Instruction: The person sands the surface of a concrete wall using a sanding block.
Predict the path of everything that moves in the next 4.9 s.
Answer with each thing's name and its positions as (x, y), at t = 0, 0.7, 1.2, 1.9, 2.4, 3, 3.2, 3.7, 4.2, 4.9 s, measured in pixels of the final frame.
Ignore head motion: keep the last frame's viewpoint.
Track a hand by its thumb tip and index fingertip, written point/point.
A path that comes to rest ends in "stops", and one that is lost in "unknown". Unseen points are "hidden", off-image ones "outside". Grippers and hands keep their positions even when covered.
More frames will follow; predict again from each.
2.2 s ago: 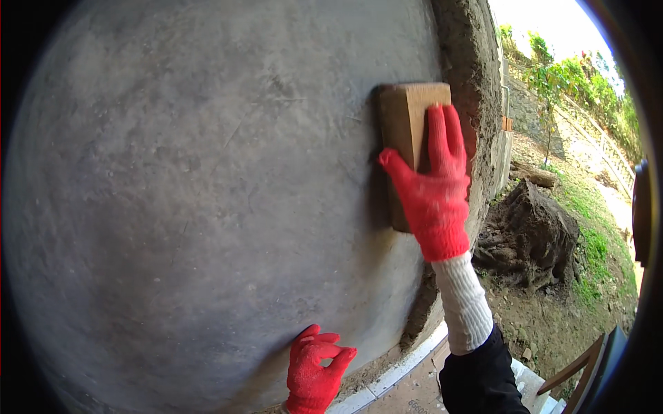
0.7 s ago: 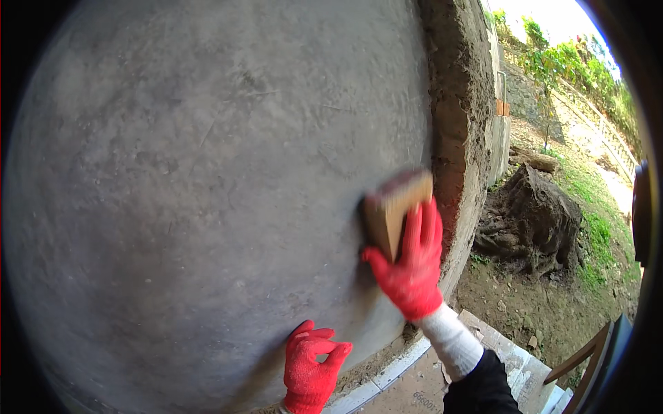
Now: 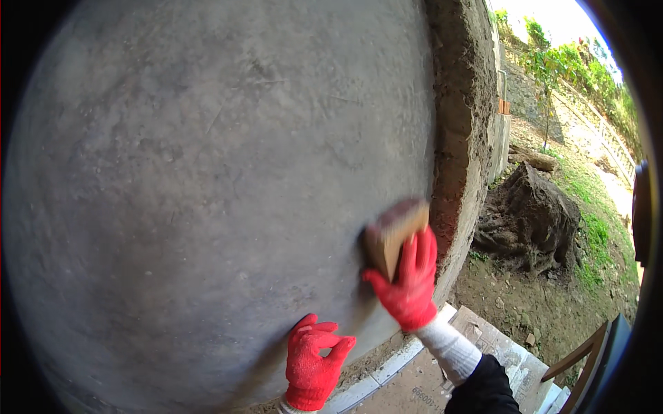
wooden sanding block: (399, 240) (395, 257) (408, 130) (407, 148) (390, 240) (387, 249) (382, 307) (370, 297) (372, 291) (380, 327)
left hand: (350, 337)/(340, 340) (352, 337)/(342, 339) (345, 339)/(337, 342) (341, 340)/(331, 343) (333, 342)/(327, 346) (320, 341)/(320, 339) (310, 341)/(310, 334) (289, 328)/(292, 321) (280, 326)/(282, 323) (286, 324)/(290, 321)
right hand: (367, 269)/(402, 231) (369, 282)/(402, 248) (370, 158)/(418, 106) (370, 191)/(418, 140) (364, 280)/(401, 244) (361, 288)/(397, 257) (362, 327)/(387, 307) (356, 323)/(377, 301) (357, 320)/(382, 296) (362, 342)/(383, 325)

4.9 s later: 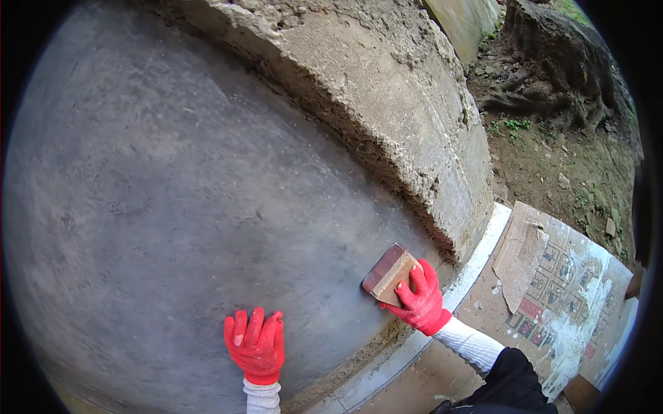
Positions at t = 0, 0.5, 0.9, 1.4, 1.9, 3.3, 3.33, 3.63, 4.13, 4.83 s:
wooden sanding block: (395, 277) (391, 271) (344, 242) (326, 239) (323, 228) (390, 271) (382, 263) (355, 248) (349, 245) (383, 270)
right hand: (383, 299)/(391, 279) (379, 295)/(388, 272) (351, 282)/(350, 257) (339, 280)/(326, 253) (333, 276)/(325, 247) (378, 293)/(384, 270) (372, 289)/(377, 263) (352, 283)/(358, 257) (347, 282)/(347, 254) (375, 293)/(382, 275)

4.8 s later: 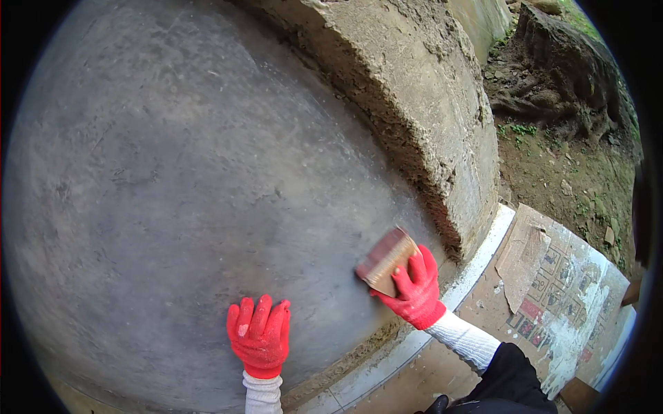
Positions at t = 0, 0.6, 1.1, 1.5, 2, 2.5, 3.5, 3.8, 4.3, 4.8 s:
wooden sanding block: (391, 263) (406, 264) (394, 260) (342, 219) (348, 214) (366, 226) (397, 258) (371, 233) (361, 225) (345, 215)
left hand: (283, 309)/(279, 305) (283, 311)/(277, 315) (282, 312)/(277, 319) (280, 313)/(275, 321) (284, 313)/(280, 322) stops
right hand: (380, 286)/(391, 267) (385, 285)/(403, 261) (381, 286)/(398, 259) (337, 267)/(351, 225) (344, 258)/(358, 221) (357, 268)/(373, 226) (381, 286)/(400, 255) (362, 273)/(379, 240) (353, 272)/(368, 237) (348, 268)/(358, 226)

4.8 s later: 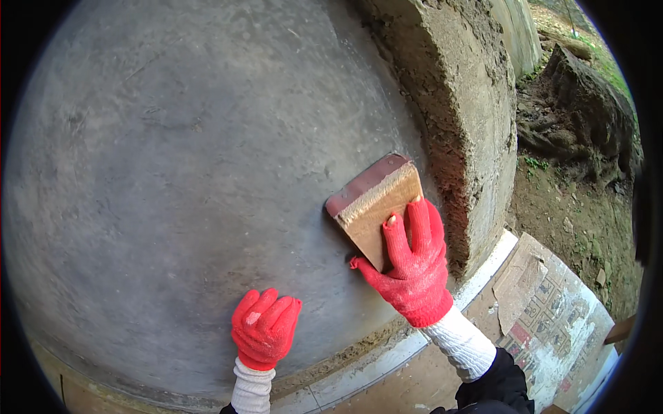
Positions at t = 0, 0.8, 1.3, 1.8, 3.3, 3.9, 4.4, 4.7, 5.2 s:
wooden sanding block: (377, 210) (421, 275) (414, 257) (401, 245) (394, 227) (384, 211) (382, 218) (420, 270) (414, 267)
right hand: (366, 265)/(393, 222) (396, 297)/(418, 273) (390, 288)/(417, 261) (384, 282)/(407, 258) (376, 275)/(407, 238) (370, 271)/(401, 227) (376, 268)/(405, 226) (395, 293)/(425, 267) (390, 296)/(421, 267)

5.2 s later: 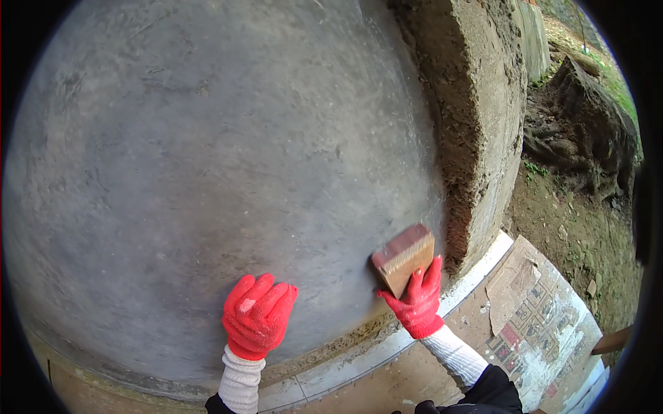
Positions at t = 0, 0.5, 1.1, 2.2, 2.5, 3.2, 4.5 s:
wooden sanding block: (404, 261) (393, 246) (407, 260) (407, 268) (368, 176) outside outside
left hand: (285, 291)/(281, 293) (283, 292)/(280, 295) (285, 290)/(281, 294) (287, 285)/(285, 292) (283, 286)/(285, 293) (321, 292)/(306, 298) (320, 302)/(302, 304)
right hand: (379, 289)/(412, 260) (373, 282)/(404, 256) (380, 288)/(412, 263) (385, 293)/(413, 267) (353, 245)/(383, 195) (277, 25)/outside (299, 50)/outside

